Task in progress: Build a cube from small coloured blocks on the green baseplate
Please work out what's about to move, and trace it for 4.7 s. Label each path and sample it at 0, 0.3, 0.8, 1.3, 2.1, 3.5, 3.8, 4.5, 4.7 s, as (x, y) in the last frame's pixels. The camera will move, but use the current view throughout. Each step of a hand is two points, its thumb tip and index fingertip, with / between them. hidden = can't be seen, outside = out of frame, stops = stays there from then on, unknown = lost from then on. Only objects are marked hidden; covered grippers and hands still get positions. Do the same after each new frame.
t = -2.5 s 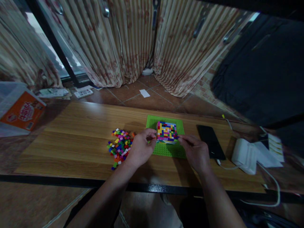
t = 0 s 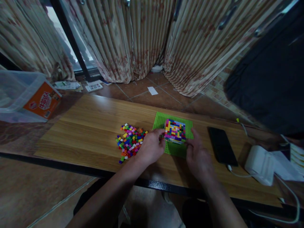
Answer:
multicoloured block cube: (175, 131) (175, 131) (175, 131) (176, 131) (185, 136) (180, 147) stops
green baseplate: (173, 136) (173, 136) (173, 136) (173, 135) (181, 140) (177, 152) stops
left hand: (163, 140)/(168, 133) (163, 140)/(169, 133) (163, 140)/(169, 133) (167, 143)/(172, 138) (162, 137)/(166, 134) (127, 131)/(128, 132) (121, 136)/(122, 138) (119, 133)/(124, 138) (128, 133)/(134, 134)
right hand: (188, 144)/(192, 128) (187, 135)/(191, 129) (184, 134)/(186, 130) (189, 126)/(186, 122) (190, 146)/(187, 125) (150, 156)/(143, 153) (129, 153)/(128, 149) (125, 142)/(123, 142) (132, 137)/(130, 136)

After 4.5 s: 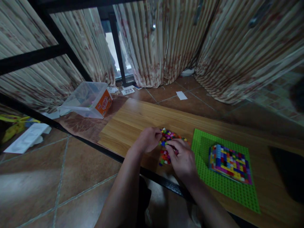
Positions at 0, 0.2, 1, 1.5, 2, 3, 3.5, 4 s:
left hand: (160, 136)/(164, 141) (173, 137)/(177, 139) (183, 140)/(181, 139) (172, 135)/(172, 133) (163, 138)/(167, 139) (160, 137)/(164, 140) (162, 145)/(166, 146) (161, 146)/(168, 146)
right hand: (167, 145)/(164, 144) (176, 141)/(172, 141) (180, 141)/(179, 138) (182, 145)/(178, 142) (169, 149)/(165, 150) (166, 146)/(166, 145) (166, 148)/(169, 145) (166, 148)/(170, 147)

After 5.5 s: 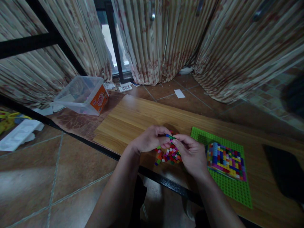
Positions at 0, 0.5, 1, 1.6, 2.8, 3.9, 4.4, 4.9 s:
small blue block: (168, 136) (165, 134) (172, 136) (162, 127) hidden (217, 143) (217, 143) hidden
left hand: (175, 141)/(173, 142) (167, 137)/(170, 138) (175, 141)/(172, 139) (165, 131)/(165, 126) (211, 146)/(212, 135) (214, 147)/(216, 131) (213, 149)/(216, 132) (181, 130)/(185, 123)
right hand: (173, 140)/(170, 139) (171, 144)/(168, 143) (174, 138)/(172, 139) (171, 142)/(168, 141) (237, 144)/(232, 142) (222, 143)/(215, 143) (221, 144)/(214, 142) (231, 145)/(226, 141)

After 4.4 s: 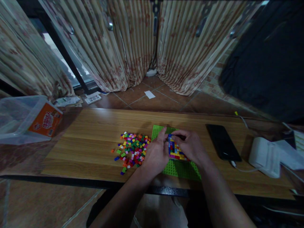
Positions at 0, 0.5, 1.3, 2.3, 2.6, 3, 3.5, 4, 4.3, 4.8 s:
left hand: (167, 143)/(167, 128) (141, 134)/(144, 126) (138, 138)/(145, 137) (169, 138)/(172, 128) (167, 139)/(172, 128) (166, 140)/(172, 129) (166, 139)/(170, 129) (168, 135)/(169, 129) (169, 134)/(170, 130) (169, 135)/(174, 135)
right hand: (173, 136)/(169, 136) (179, 136)/(178, 132) (180, 134)/(178, 135) (181, 135)/(177, 134) (174, 139)/(172, 137) (173, 140)/(171, 140) (173, 138)/(172, 138) (174, 135)/(172, 135) stops

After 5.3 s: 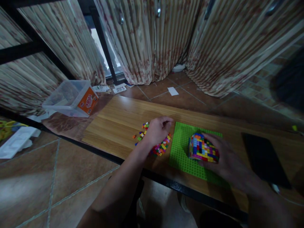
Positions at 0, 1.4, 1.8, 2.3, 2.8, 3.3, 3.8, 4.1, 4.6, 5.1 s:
pile of small coloured blocks: (153, 140) (147, 140) (143, 138) (146, 138) (150, 139) stops
left hand: (170, 123)/(175, 123) (149, 120)/(156, 120) (142, 113)/(148, 117) (146, 116)/(150, 119) (150, 119)/(153, 116) (178, 133)/(184, 131) (196, 143)/(200, 138) (197, 145)/(201, 138) (196, 147)/(200, 136) (192, 150)/(199, 137)
right hand: (198, 160)/(201, 136) (158, 126)/(160, 117) (142, 160)/(138, 155) (141, 153)/(139, 152) (161, 132)/(159, 130) (216, 134)/(216, 131) (206, 138)/(203, 140) (206, 137)/(203, 138) (206, 140)/(200, 138) (207, 142)/(201, 137)

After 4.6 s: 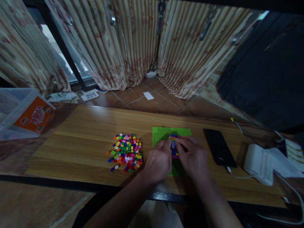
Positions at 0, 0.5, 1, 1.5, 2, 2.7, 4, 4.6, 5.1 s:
left hand: (170, 151)/(173, 140) (167, 154)/(172, 141) (136, 130)/(141, 123) (119, 126)/(123, 121) (124, 129)/(128, 125) (148, 144)/(150, 145) (163, 144)/(161, 145) (169, 152)/(172, 140) (171, 154)/(174, 141)
right hand: (177, 142)/(173, 141) (178, 145)/(174, 141) (159, 156)/(153, 153) (145, 158)/(140, 156) (140, 159)/(134, 156) (147, 149)/(145, 147) (169, 144)/(166, 143) (181, 139)/(177, 139) (180, 138)/(178, 135)

